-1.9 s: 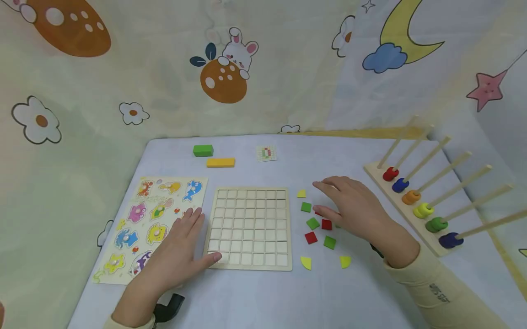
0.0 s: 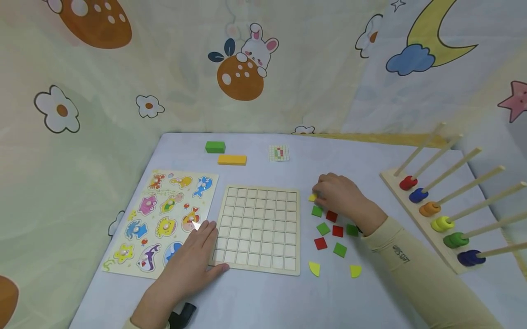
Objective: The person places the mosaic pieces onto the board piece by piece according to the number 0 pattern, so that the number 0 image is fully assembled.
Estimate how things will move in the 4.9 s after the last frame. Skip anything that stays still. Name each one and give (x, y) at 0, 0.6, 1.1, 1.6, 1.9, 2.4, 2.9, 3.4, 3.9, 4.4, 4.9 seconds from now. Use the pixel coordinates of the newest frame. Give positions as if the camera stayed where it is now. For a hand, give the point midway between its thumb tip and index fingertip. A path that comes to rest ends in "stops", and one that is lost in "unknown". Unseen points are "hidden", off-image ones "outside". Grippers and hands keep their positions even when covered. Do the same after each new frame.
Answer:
yellow quarter-circle mosaic piece: (313, 197) (312, 197) (305, 195) (292, 193) (282, 194) (259, 198) (251, 201) stops
right hand: (319, 200) (318, 201) (310, 198) (298, 198) (287, 199) (265, 200) (256, 204) (254, 205) (253, 205) (270, 190) (314, 177)

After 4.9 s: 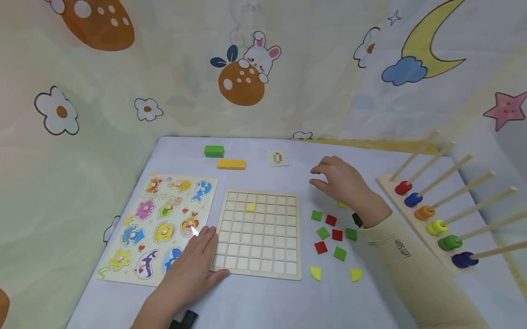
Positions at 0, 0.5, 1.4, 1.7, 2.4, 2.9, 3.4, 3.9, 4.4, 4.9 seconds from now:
yellow quarter-circle mosaic piece: (343, 205) (343, 205) (341, 201) (341, 201) (339, 199) (330, 197) (312, 195) (289, 198) (274, 204) (270, 206)
right hand: (314, 181) (330, 187) (342, 204) (343, 206) (341, 204) (332, 201) (313, 198) (290, 201) (275, 207) (273, 211)

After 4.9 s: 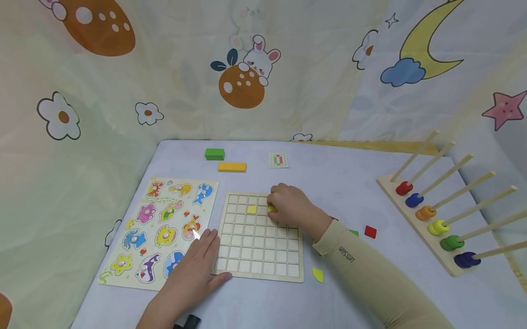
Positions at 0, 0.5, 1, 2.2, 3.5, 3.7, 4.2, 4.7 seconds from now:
right hand: (275, 212) (275, 214) (273, 213) (284, 195) (333, 214) (337, 219) (338, 226) (338, 225)

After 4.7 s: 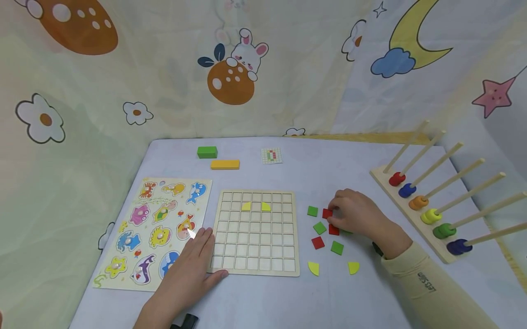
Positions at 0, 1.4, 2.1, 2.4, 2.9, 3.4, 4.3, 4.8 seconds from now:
red square mosaic tile: (327, 213) (278, 204) (257, 206) stops
right hand: (332, 218) (282, 208) (262, 209) (262, 210) (260, 208) (259, 207) (304, 189) (327, 190)

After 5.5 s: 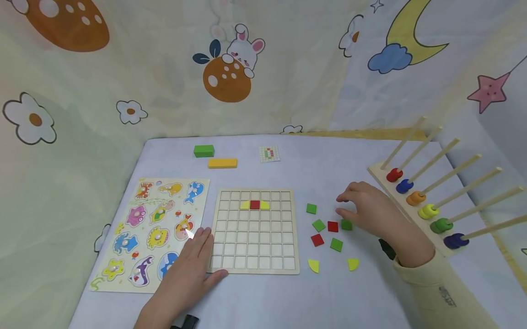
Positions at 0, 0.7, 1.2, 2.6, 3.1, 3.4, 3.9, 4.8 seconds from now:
red square mosaic tile: (333, 227) (333, 225) (332, 222) (267, 213) stops
right hand: (340, 210) (337, 232) (337, 229) (271, 217) (270, 218) (270, 218) (266, 215) (270, 211)

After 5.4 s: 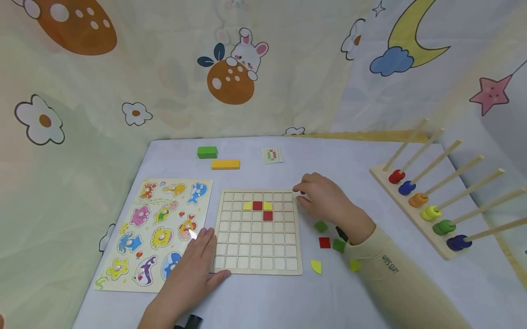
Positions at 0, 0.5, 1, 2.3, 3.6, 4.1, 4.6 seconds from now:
red square mosaic tile: (365, 221) (365, 221) hidden (358, 212) (270, 221) stops
right hand: (298, 197) (336, 196) (360, 213) (361, 217) (275, 226) stops

